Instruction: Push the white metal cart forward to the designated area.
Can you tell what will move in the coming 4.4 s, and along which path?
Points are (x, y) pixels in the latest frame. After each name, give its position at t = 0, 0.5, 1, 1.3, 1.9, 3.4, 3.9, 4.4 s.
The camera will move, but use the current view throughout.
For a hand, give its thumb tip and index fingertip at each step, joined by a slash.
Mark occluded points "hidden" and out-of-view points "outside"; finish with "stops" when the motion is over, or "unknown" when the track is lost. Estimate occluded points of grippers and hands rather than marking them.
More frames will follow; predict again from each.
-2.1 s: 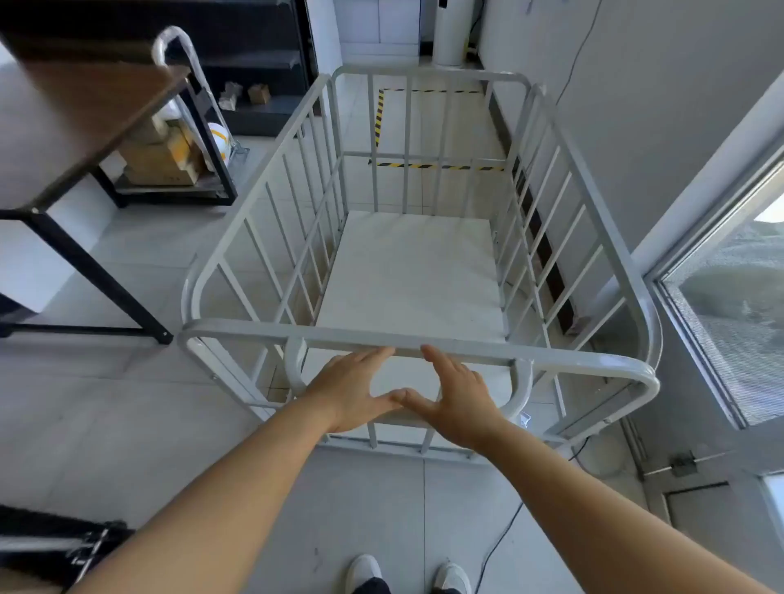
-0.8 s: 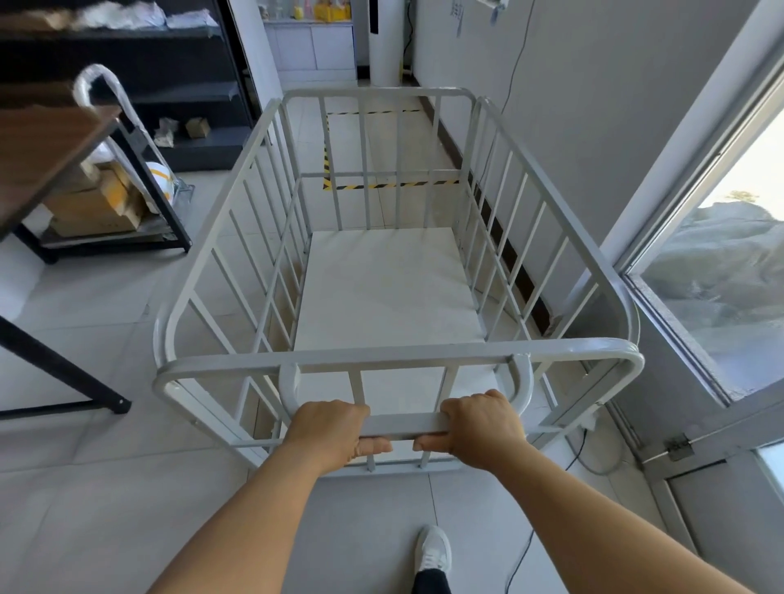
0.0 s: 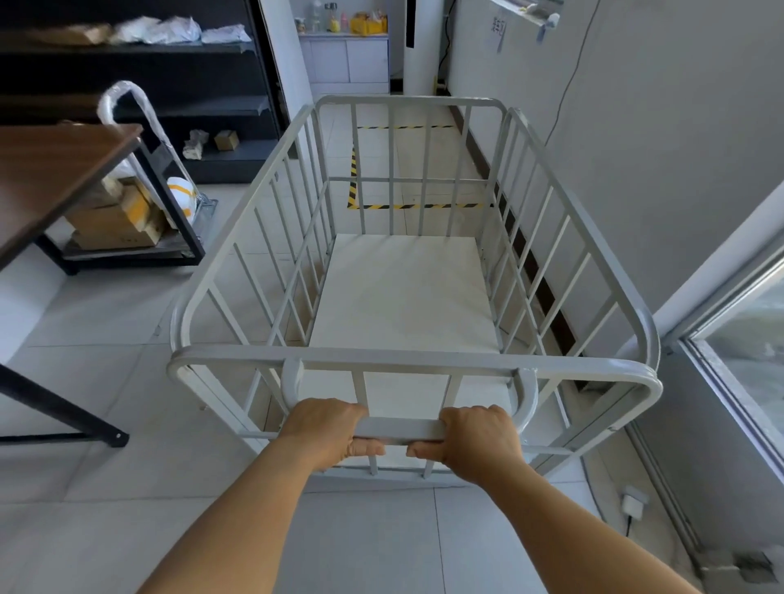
white metal cage cart: (407, 291) (389, 237) (356, 191) (349, 172) (350, 132) (406, 80) (420, 68) (428, 60)
left hand: (384, 443)/(351, 421) (375, 365)/(347, 353) (344, 295)/(323, 290) (333, 265)/(316, 261) (333, 209)/(318, 208) (407, 132)/(394, 135) (418, 117)/(405, 119) (419, 105)/(408, 106)
right hand: (407, 441)/(449, 432) (393, 362)/(429, 358) (357, 293)/(392, 294) (346, 264)/(378, 266) (344, 208)/(369, 212) (415, 134)/(430, 136) (426, 115)/(438, 120) (429, 103)/(438, 107)

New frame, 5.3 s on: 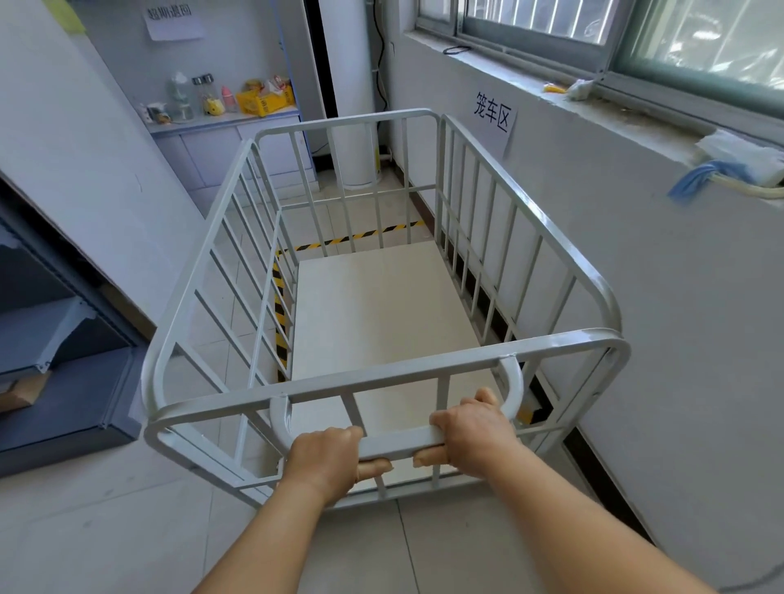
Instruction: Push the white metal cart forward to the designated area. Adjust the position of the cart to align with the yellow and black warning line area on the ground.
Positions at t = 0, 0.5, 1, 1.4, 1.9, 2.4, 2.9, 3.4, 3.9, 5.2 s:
white metal cage cart: (380, 316) (366, 266) (362, 241) (353, 230) (375, 215) (431, 212) (440, 217) (443, 217) (443, 216) (430, 218)
left hand: (391, 457)/(355, 439) (362, 384)/(331, 376) (356, 341)/(329, 337) (352, 317)/(328, 315) (390, 299)/(375, 292) (495, 271)/(471, 240) (518, 253)/(506, 232) (532, 247)/(513, 249) (517, 254)/(499, 255) (518, 260)/(491, 263)
right hand: (408, 458)/(439, 440) (377, 378)/(407, 368) (373, 335)/(400, 328) (370, 309)/(387, 303) (425, 252)/(429, 250) (507, 237)/(505, 214) (523, 239)/(527, 219) (520, 234)/(529, 238) (509, 237)/(525, 238) (506, 230)/(496, 238)

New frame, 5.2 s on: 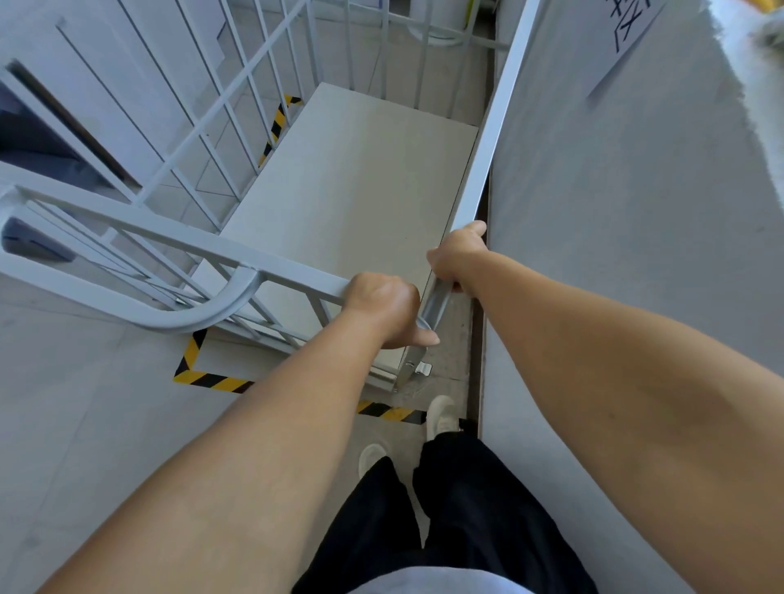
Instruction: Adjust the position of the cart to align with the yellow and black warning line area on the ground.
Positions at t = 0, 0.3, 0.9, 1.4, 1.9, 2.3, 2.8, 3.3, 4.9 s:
white metal cage cart: (337, 196) (341, 202) (366, 204) (369, 185) (392, 179) (363, 187) (350, 197) (350, 198) (342, 173)
left hand: (439, 329)/(396, 313) (444, 332)/(402, 316) (453, 339)/(410, 325) (465, 323)/(422, 306) (481, 313)/(442, 297) (434, 314)/(392, 297) (421, 310)/(379, 302) (423, 307)/(378, 303) (419, 295)/(381, 297)
right hand: (459, 266)/(444, 266) (468, 268)/(454, 271) (479, 273)/(461, 277) (465, 263)/(456, 242) (483, 242)/(495, 218) (447, 265)/(432, 251) (422, 251)/(435, 236) (420, 248)/(432, 227) (410, 266)/(422, 250)

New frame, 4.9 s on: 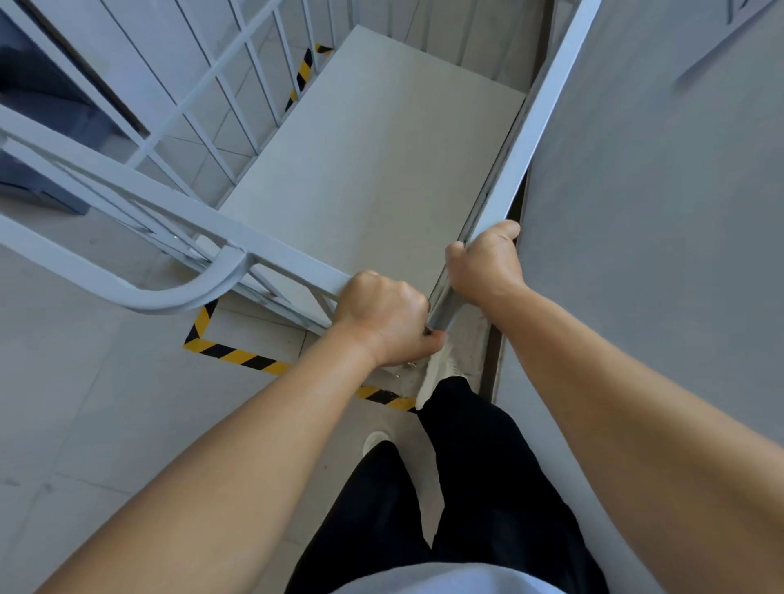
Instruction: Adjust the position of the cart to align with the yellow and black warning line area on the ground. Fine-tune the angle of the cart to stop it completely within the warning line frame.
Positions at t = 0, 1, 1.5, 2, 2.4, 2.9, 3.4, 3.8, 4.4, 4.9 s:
white metal cage cart: (368, 165) (369, 174) (279, 182) (131, 185) (54, 115) (7, 52) outside outside outside outside
left hand: (447, 320)/(402, 318) (450, 324)/(414, 293) (304, 303)/(279, 219) (52, 270)/(25, 198) outside outside outside outside outside outside
right hand: (438, 285)/(454, 264) (455, 242)/(498, 230) (313, 261)/(366, 225) (46, 256)/(109, 206) outside outside outside outside outside outside

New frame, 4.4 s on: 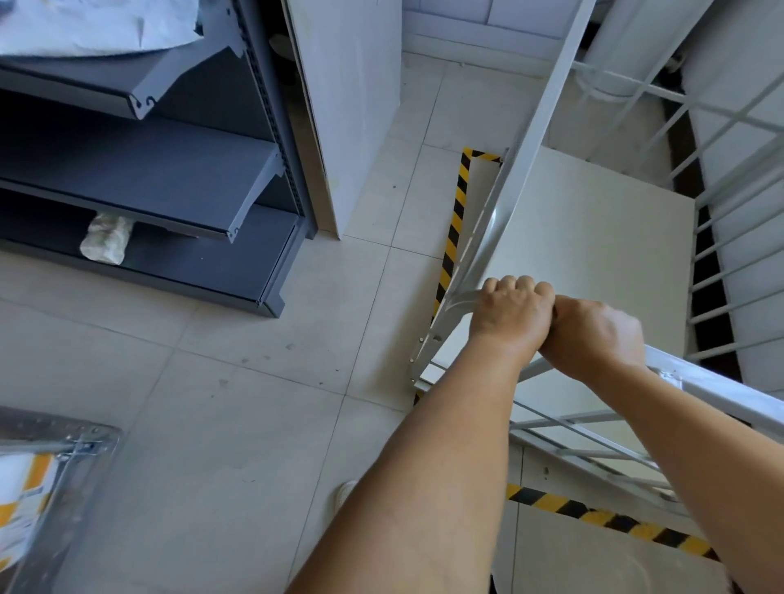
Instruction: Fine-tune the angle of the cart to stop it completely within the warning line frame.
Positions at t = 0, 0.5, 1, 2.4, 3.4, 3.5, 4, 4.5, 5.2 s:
white metal cage cart: (594, 257) (611, 288) (605, 271) (650, 344) (696, 349) (687, 350) (633, 327) (659, 328) (659, 320)
left hand: (529, 292)/(533, 284) (556, 330)/(558, 318) (553, 309)/(556, 300) unknown
right hand: (549, 315)/(550, 324) (571, 353)/(576, 361) (567, 331)/(572, 341) (628, 462)/(643, 475) (638, 465)/(661, 490) (633, 465)/(655, 487) (525, 406)/(557, 398) (520, 387)/(561, 437) (525, 407)/(560, 460)

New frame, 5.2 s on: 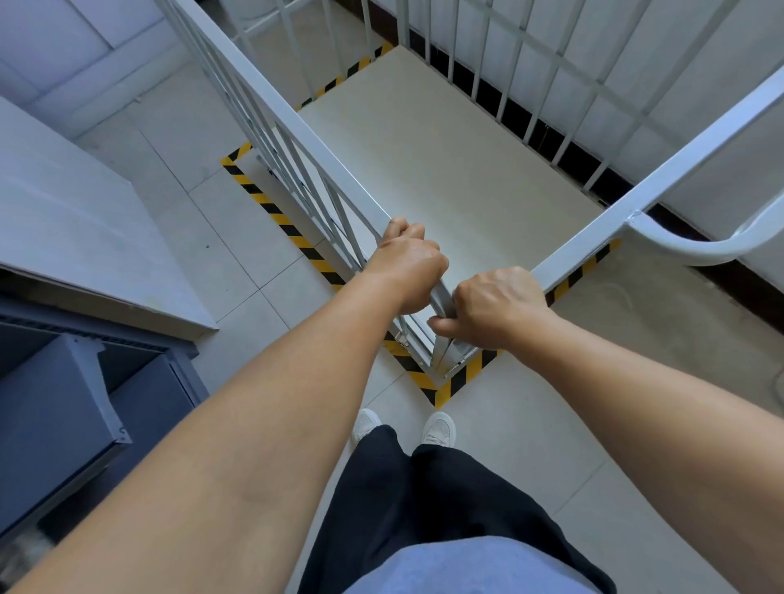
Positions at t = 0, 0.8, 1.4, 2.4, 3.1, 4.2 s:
white metal cage cart: (429, 171) (422, 178) (369, 165) (318, 131) (308, 120) (324, 123)
left hand: (421, 273)/(431, 277) (422, 273)/(427, 274) (389, 241)/(411, 224) (359, 188)/(368, 179) stops
right hand: (427, 310)/(476, 315) (419, 303)/(471, 309) (402, 257)/(419, 257) (369, 200)/(382, 213) (369, 197)/(382, 216) (373, 207)/(382, 225)

